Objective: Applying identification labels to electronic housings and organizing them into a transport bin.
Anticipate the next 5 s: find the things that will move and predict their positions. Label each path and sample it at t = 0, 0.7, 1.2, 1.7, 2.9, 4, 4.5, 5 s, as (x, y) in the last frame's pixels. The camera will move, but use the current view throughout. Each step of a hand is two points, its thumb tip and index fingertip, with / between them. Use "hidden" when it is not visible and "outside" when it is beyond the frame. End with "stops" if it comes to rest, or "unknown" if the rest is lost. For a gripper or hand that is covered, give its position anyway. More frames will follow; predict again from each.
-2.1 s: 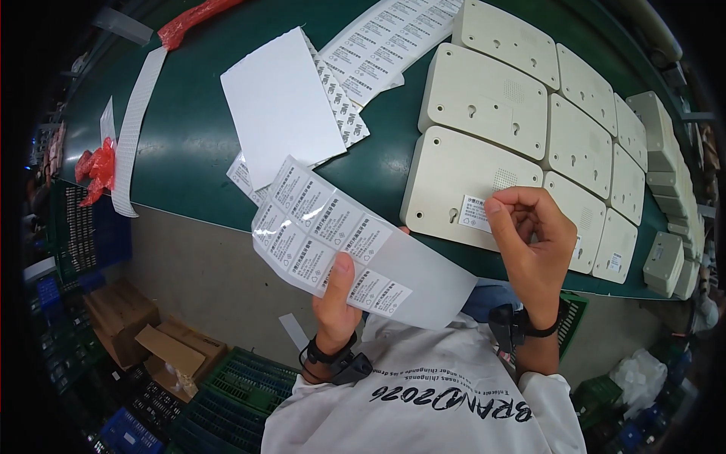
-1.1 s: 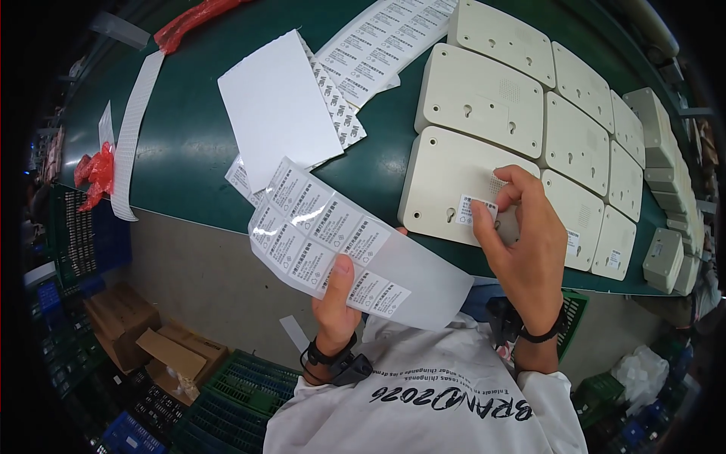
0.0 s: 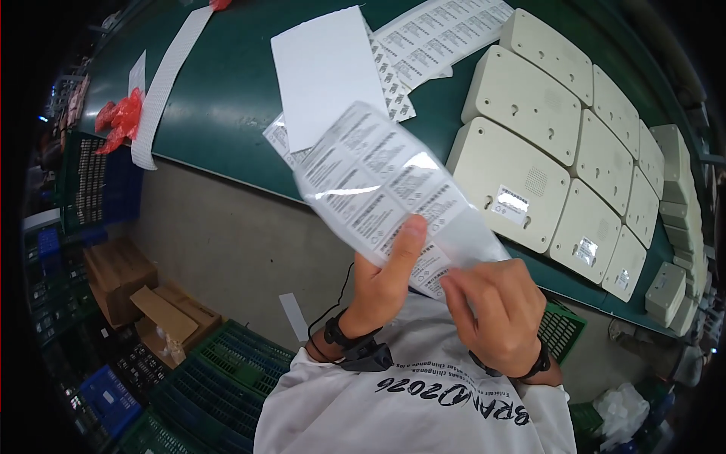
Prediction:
glossy label backing sheet: (397, 204) (391, 204) (389, 203) (387, 204) (482, 201) (507, 205) stops
white identification label: (440, 281) (541, 117) stops
white identification label: (424, 264) (393, 237) (393, 236) (391, 238) (491, 275) (638, 218) stops
white identification label: (442, 207) (392, 187) (391, 186) (390, 187) (519, 223) (511, 178) stops
white identification label: (415, 177) (364, 167) (363, 166) (361, 167) (506, 186) (502, 151) stops
white identification label: (379, 218) (336, 204) (336, 204) (335, 205) (454, 212) (472, 179) stops
left hand: (415, 225)/(419, 194) (367, 204)/(357, 167) (366, 206)/(357, 169) (363, 205)/(354, 171) (486, 232)/(495, 200) (496, 188)/(478, 143) stops
right hand: (447, 293)/(456, 277) (550, 110)/(550, 111) (545, 110)/(546, 112) (544, 112)/(545, 113) (528, 264)/(543, 243) (643, 214)/(643, 215) (639, 213)/(639, 213) (637, 213)/(638, 213)

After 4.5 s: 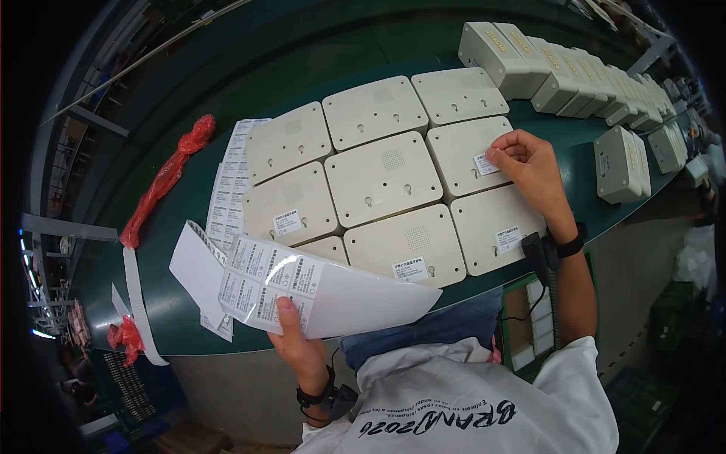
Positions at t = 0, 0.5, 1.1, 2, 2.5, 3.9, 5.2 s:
glossy label backing sheet: (318, 293) (318, 293) (318, 293) (318, 292) (311, 302) hidden (292, 317)
white identification label: hidden hidden hidden (348, 325) hidden (395, 185) (385, 193)
white identification label: (305, 276) (305, 275) (305, 275) (364, 283) (338, 287) hidden (320, 322)
white identification label: (282, 267) (283, 268) (283, 267) (327, 269) (310, 277) hidden (288, 298)
white identification label: (270, 304) (271, 305) (271, 303) (310, 309) hidden hidden (291, 337)
left hand: (279, 303)/(271, 273) (281, 303)/(271, 273) (280, 301)/(272, 271) (333, 318)/(342, 286) (286, 302)/(291, 272) unknown
right hand: (490, 153)/(495, 151) (489, 154)/(494, 152) (491, 155)/(499, 148) (374, 316)/(355, 309) (376, 353)/(371, 346) (392, 176)/(405, 173) (337, 319)/(318, 309)

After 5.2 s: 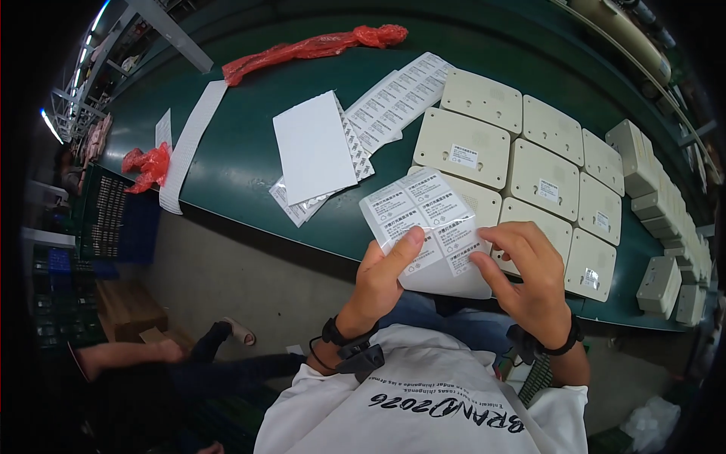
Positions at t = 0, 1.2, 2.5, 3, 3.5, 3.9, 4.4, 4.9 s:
glossy label backing sheet: (433, 234) (389, 216) (390, 233) (389, 235) (390, 234) (391, 233) (384, 235) (447, 226)
white identification label: (463, 252) (434, 218) (487, 106) stops
white identification label: (445, 215) (413, 214) (374, 205) (373, 207) (374, 206) (374, 204) (370, 208) (471, 237)
white identification label: (417, 252) (382, 239) (355, 229) (355, 230) (355, 229) (356, 227) (391, 237) (438, 250)
left hand: (412, 229)/(434, 208) (364, 218)/(392, 193) (337, 213)/(347, 192) (337, 215)/(344, 192) (337, 212)/(343, 191) (338, 213)/(345, 190) (329, 217)/(337, 194) (428, 228)/(442, 198)
right hand: (481, 257)/(484, 238) (441, 232)/(443, 214) (491, 100)/(494, 103) (490, 101)/(494, 103) unknown

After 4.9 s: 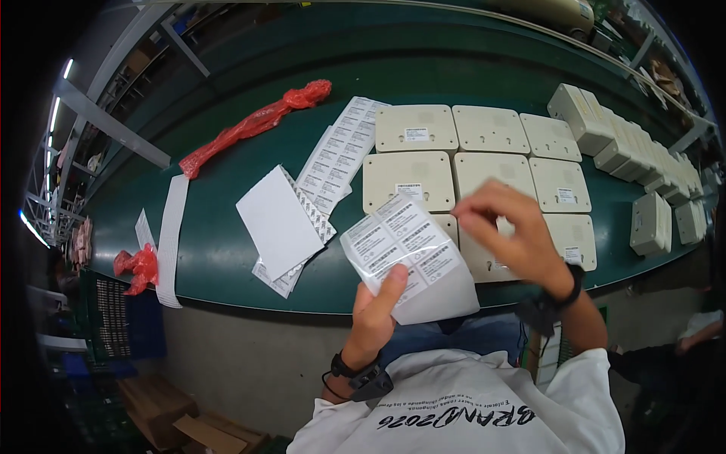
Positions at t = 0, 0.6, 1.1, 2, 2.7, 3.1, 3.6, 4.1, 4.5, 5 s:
glossy label backing sheet: (413, 261) (490, 272) (475, 264) (460, 256) (462, 256) (461, 256) (462, 255) (462, 255) (463, 255) (479, 253)
white identification label: (438, 263) (531, 273) (603, 283) (554, 141) (553, 142) (553, 143) (552, 143) (549, 143) (548, 141) (559, 143)
white identification label: (411, 285) (476, 282) (450, 260) (441, 265) (444, 267) (443, 266) (444, 265) (445, 264) (445, 263) (472, 278)
left hand: (395, 269)/(401, 237) (483, 250)/(484, 229) (447, 226)/(446, 205) (434, 231)/(429, 209) stops
right hand: (469, 227)/(461, 213) (535, 279)/(544, 269) (589, 294)/(606, 277) (557, 138)/(557, 134) (556, 140)/(556, 138) (556, 140)/(556, 141) (555, 140)/(555, 142) (557, 140)/(568, 138) (557, 134)/(567, 138) (519, 265)/(522, 250)

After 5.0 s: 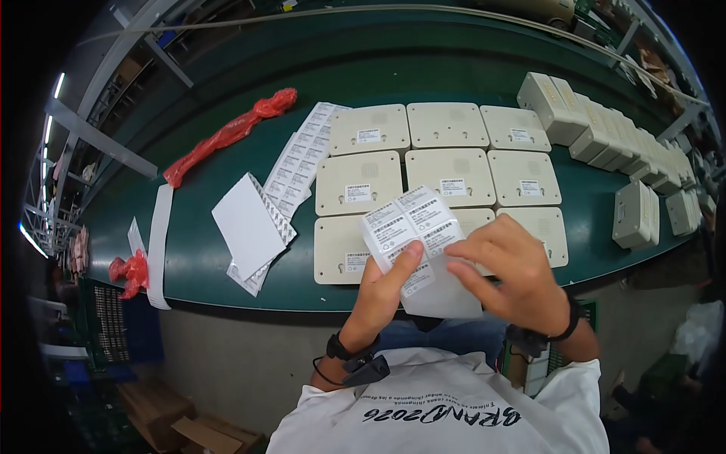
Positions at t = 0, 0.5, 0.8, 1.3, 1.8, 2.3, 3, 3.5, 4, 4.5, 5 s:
glossy label backing sheet: (423, 252) (404, 233) (375, 248) (376, 252) hidden hidden (377, 250) (253, 228) (229, 181) (256, 181) (303, 182)
folded white sheet of adhesive pads: (252, 225) (252, 225) (252, 225) (252, 225) (252, 225) (252, 225) (252, 225) (259, 221) (264, 218) (245, 205) (269, 143)
white identification label: (417, 277) (403, 269) (454, 141) (452, 129) stops
left hand: (413, 242)/(423, 222) (384, 236)/(396, 216) (318, 233)/(327, 210) (321, 237)/(327, 215) unknown
right hand: (460, 264)/(461, 248) (426, 279)/(425, 270) (469, 135)/(477, 135) (458, 124)/(461, 122) (458, 125)/(462, 124) unknown

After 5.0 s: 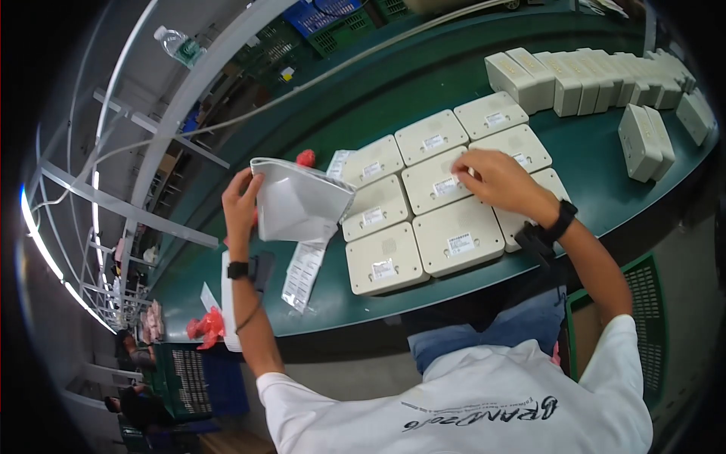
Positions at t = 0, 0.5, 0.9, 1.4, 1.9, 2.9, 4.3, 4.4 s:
folded white sheet of adhesive pads: (298, 201) (304, 149) (500, 292) (479, 303) (474, 320) (426, 326) (401, 319) (401, 319)
tiny white adhesive pad: hidden hidden hidden hidden hidden (403, 304) (375, 285) (375, 284)
left hand: (258, 178)/(253, 170) (230, 213)/(221, 198) (485, 292)/(488, 262) (475, 295)/(465, 278) (454, 311)/(446, 295) (409, 320)/(401, 309) (375, 324)/(367, 315) (374, 324)/(367, 315)
right hand: (463, 173)/(459, 169) (479, 244)/(481, 206) (529, 319)/(537, 294) (507, 313)/(514, 286) (477, 312)/(480, 290) (416, 307)/(399, 300) (381, 281)/(371, 280) (383, 282)/(372, 280)

